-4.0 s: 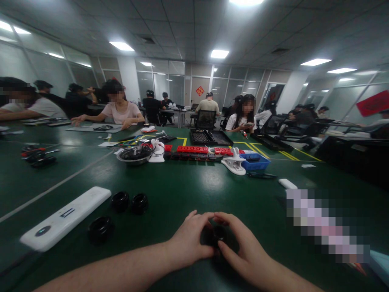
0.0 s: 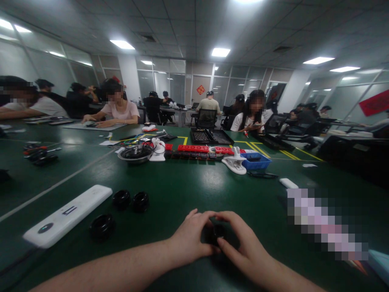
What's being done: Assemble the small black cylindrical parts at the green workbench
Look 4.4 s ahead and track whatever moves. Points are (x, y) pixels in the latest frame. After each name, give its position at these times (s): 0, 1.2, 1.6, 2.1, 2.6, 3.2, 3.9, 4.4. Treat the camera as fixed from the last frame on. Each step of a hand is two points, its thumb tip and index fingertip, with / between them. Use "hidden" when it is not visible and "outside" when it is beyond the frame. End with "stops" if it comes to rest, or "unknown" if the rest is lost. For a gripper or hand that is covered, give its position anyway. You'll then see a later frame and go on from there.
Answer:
left hand: (218, 252)/(219, 218) (218, 254)/(217, 232) (217, 253)/(219, 232) (218, 253)/(213, 238) stops
right hand: (223, 240)/(215, 218) (221, 249)/(212, 223) (224, 247)/(215, 224) (223, 245)/(216, 226) (222, 242)/(216, 224) (223, 243)/(216, 223) (225, 242)/(217, 221) (222, 241)/(217, 220)

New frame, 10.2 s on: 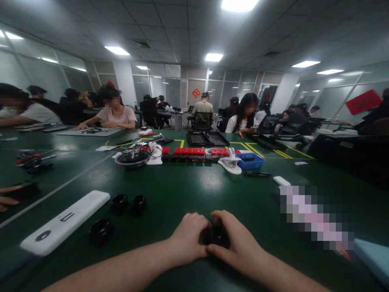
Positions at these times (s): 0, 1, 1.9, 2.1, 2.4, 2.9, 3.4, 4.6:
right hand: (214, 248)/(211, 219) (214, 244)/(213, 212) (216, 243)/(210, 222) (214, 239)/(213, 214) (217, 245)/(209, 221) (218, 243)/(209, 215) (219, 240)/(212, 213) (217, 241)/(210, 210)

